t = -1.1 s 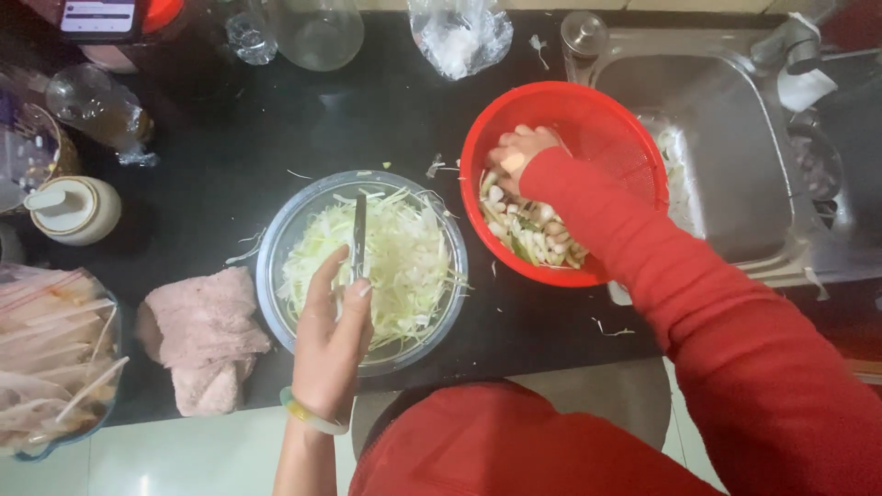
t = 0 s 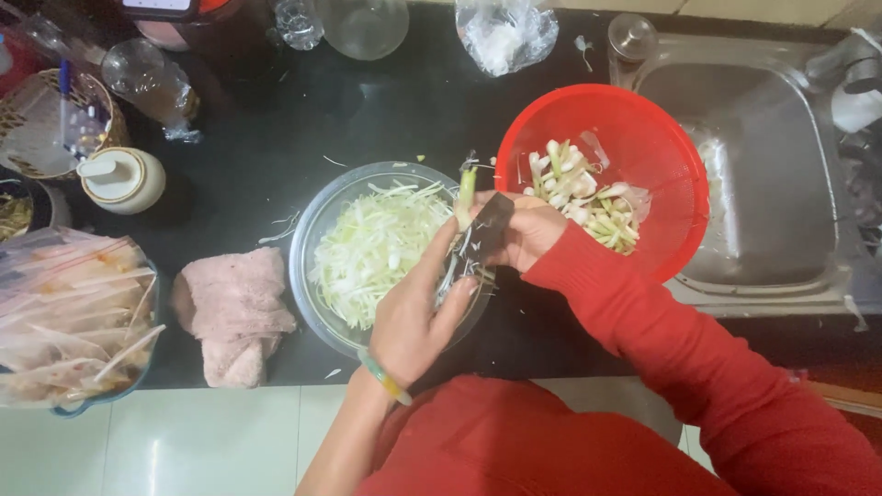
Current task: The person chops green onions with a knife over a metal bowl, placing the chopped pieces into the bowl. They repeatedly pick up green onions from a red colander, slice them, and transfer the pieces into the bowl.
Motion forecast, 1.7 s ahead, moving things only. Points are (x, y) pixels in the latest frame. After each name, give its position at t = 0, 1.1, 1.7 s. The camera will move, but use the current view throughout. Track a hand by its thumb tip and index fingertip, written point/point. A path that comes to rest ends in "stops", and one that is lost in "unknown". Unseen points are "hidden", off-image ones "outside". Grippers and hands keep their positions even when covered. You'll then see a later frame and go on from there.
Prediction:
dark-bladed knife: (480, 240) (459, 252) (476, 247)
green onion piece: (466, 197) (454, 217) (457, 216)
left hand: (473, 283)/(453, 220) (458, 282)/(440, 230) (470, 286)/(449, 245)
right hand: (477, 212)/(469, 203) (464, 232)/(464, 216) (471, 223)/(468, 222)

